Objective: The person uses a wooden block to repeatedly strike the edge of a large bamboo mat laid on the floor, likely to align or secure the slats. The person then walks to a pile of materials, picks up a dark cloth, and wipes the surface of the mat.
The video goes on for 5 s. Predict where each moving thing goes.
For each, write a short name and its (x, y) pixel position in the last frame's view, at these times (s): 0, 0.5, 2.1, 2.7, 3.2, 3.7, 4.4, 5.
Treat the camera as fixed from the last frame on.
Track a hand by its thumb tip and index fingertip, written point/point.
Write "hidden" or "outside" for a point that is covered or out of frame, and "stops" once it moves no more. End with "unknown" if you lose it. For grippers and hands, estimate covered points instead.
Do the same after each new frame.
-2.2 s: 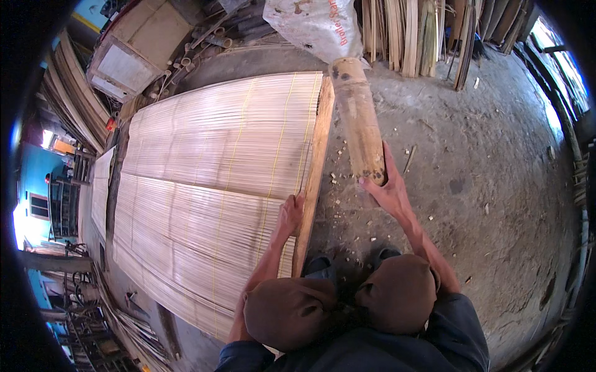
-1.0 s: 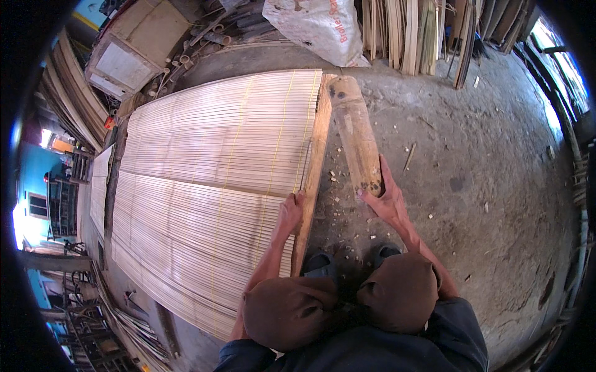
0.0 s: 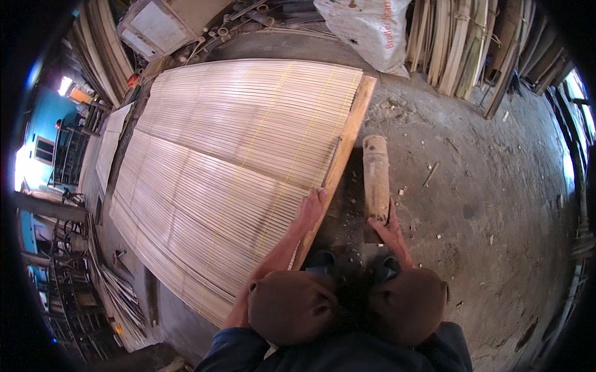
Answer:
thick bamboo tube mallet: (376, 184) (390, 92) (369, 188) (474, 94) (366, 177) (490, 82) (363, 184) (355, 146)
wooden-handled knife: (327, 175) (312, 178) (319, 185) (318, 184) (318, 186) (318, 184) (314, 188) (313, 188)
left hand: (324, 192)/(317, 195) (304, 204)/(302, 197) (319, 206)/(308, 207) (310, 210)/(307, 205) (319, 205)/(308, 206) (312, 209)/(308, 203) (316, 205)/(307, 208) (315, 210)/(308, 208)
right hand: (371, 220)/(389, 199) (377, 162)/(417, 124) (365, 223)/(381, 198) (406, 139)/(460, 115) (364, 212)/(376, 193) (431, 110)/(487, 88) (361, 222)/(372, 205) (370, 184)/(394, 153)

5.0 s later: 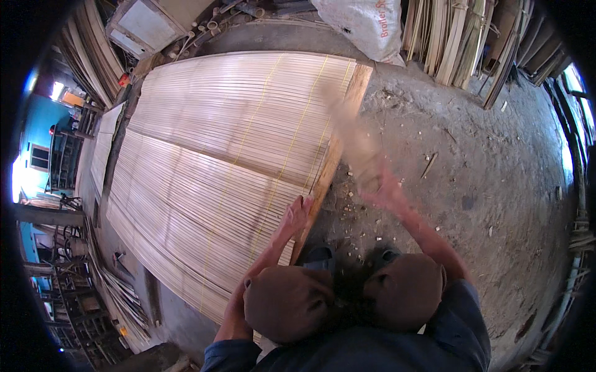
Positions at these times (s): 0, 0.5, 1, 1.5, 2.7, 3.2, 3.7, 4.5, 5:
thick bamboo tube mallet: (354, 141) (361, 172) (373, 130) (357, 160) (355, 169) (357, 160) (356, 159) (378, 164) (373, 185)
wooden-handled knife: (312, 183) (315, 186) (312, 191) (310, 198) (306, 201) (306, 201) (309, 197) (311, 195) (314, 189)
left hand: (315, 205)/(308, 204) (318, 206)/(306, 206) (312, 208)/(304, 210) (307, 222)/(302, 218) (306, 224)/(298, 223) (306, 216)/(301, 219) (301, 227)/(296, 219) (309, 211)/(300, 218) (309, 205)/(299, 213)
right hand: (369, 179)/(393, 148) (363, 212)/(381, 183) (373, 185)/(396, 151) (364, 199)/(379, 165) (360, 208)/(373, 178) (366, 202)/(382, 177) (361, 194)/(380, 159) (372, 208)/(391, 180) (367, 220)/(381, 200)

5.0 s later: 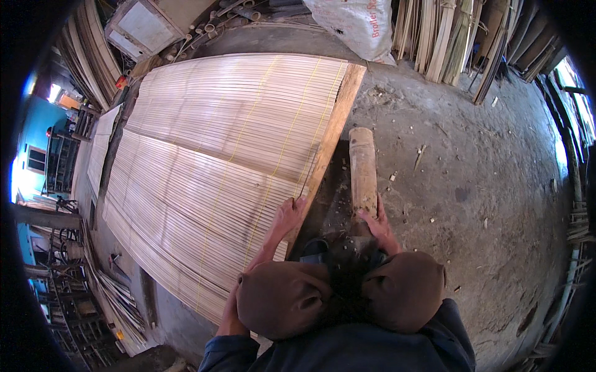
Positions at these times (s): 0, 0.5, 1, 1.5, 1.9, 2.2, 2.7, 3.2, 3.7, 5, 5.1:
thick bamboo tube mallet: (363, 177) (405, 109) (345, 163) (339, 165) (342, 149) (335, 171) (337, 172) (414, 67) (335, 170) (342, 170) (342, 171)
wooden-handled knife: (304, 183) (305, 190) (302, 183) (299, 189) (301, 192) (298, 195) (295, 200) (291, 205) (299, 203) (298, 206) (294, 208)
left hand: (300, 199)/(291, 208) (302, 203)/(294, 209) (299, 202)/(293, 203) (299, 206)/(290, 211) (298, 207)/(290, 215) (298, 212)/(290, 218) (297, 217)/(286, 218) (289, 222)/(282, 227) (301, 226)/(291, 225) (297, 225)/(286, 228) (295, 229)/(285, 229)
right hand: (359, 211)/(372, 192) (360, 178)/(396, 142) (355, 200)/(365, 174) (348, 205)/(361, 178) (351, 197)/(369, 162) (347, 212)/(362, 176) (349, 210)/(358, 185) (367, 125)/(418, 78) (348, 213)/(359, 177) (356, 210)/(368, 177) (356, 209)/(369, 177)

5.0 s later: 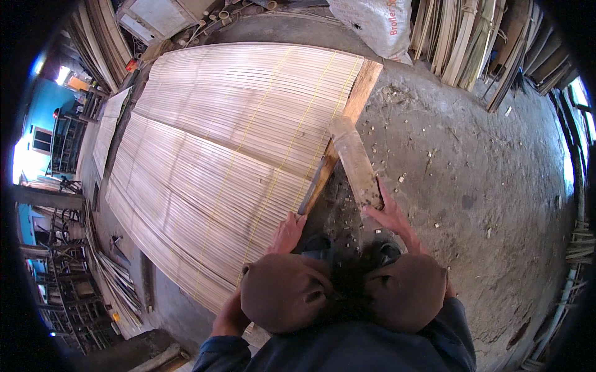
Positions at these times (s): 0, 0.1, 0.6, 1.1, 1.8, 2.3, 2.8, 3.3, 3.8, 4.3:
thick bamboo tube mallet: (355, 167) (355, 168) (481, 61) (355, 171) (353, 170) (350, 171) (378, 134) (392, 163) (409, 115) (409, 117)
wooden-handled knife: (307, 199) (303, 201) (301, 205) (303, 208) (304, 203) (305, 195) (303, 204) (303, 197) (308, 209) (358, 194)
left hand: (305, 218)/(294, 220) (302, 223)/(293, 221) (297, 227)/(290, 226) (304, 224)/(293, 229) (302, 219)/(293, 222) (305, 212)/(299, 213) (302, 218)/(294, 221) (303, 222)/(295, 217) (310, 229)/(302, 227) (356, 212)/(345, 206)
right hand: (365, 209)/(380, 177) (366, 208)/(381, 177) (417, 110)/(479, 79) (363, 208)/(375, 181) (360, 211)/(370, 190) (355, 210)/(365, 190) (360, 206)/(385, 168) (399, 208)/(419, 180) (429, 151)/(432, 120) (431, 153)/(435, 124)

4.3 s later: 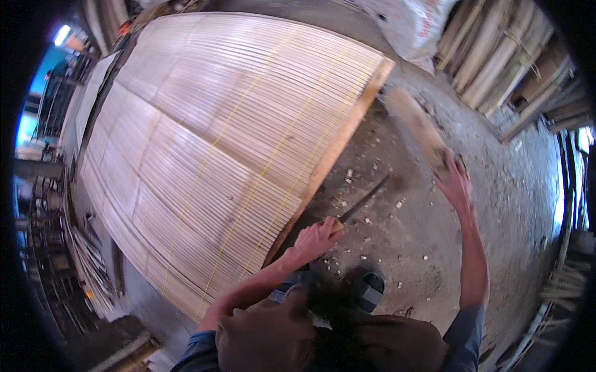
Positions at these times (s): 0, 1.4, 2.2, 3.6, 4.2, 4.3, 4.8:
thick bamboo tube mallet: (422, 135) (403, 156) stops
large bamboo slat mat: (197, 138) (197, 138) (173, 183) (214, 113) (223, 107) (223, 105) (220, 116)
left hand: (343, 234)/(332, 223) (243, 279)/(256, 280) (223, 283)/(240, 269) (298, 221)/(279, 193) (297, 213)/(291, 190) (294, 214)/(288, 192) (302, 227)/(285, 200)
right hand: (437, 180)/(449, 149) (386, 170)/(387, 167) (298, 147)/(299, 130) (368, 78)/(365, 69) (368, 76)/(381, 69) (364, 77)/(380, 76) (355, 86)/(368, 80)

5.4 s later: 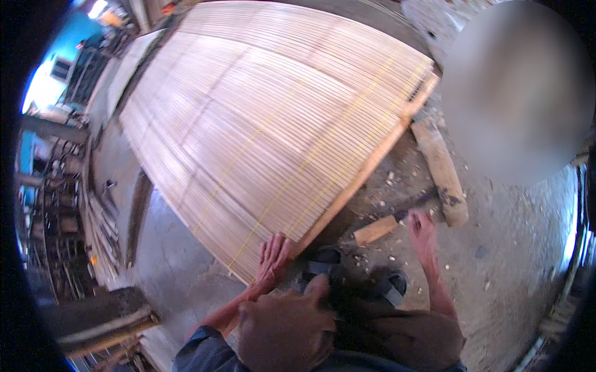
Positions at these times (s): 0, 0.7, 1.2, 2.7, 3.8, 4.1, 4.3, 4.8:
thick bamboo tube mallet: (441, 170) (441, 170) (441, 170) (427, 219) (420, 215) (423, 214) (466, 170) (410, 142)
wooden-handled knife: (397, 219) (397, 219) (397, 219) (362, 212) (380, 142) (376, 143) (375, 145) (367, 139)
left hand: (291, 262)/(289, 239) (301, 275)/(296, 249) (289, 273)/(285, 251) (351, 233)/(350, 228) (370, 158)/(359, 155) (365, 159)/(355, 157) (364, 158)/(353, 154) (355, 160)/(351, 152)
right hand: (412, 217)/(413, 213) (391, 229)/(392, 227) (394, 231)/(396, 230) (412, 247)/(417, 236) (410, 245)/(418, 231) (409, 243)/(423, 232) (444, 223)/(474, 203) (417, 179)/(440, 154)

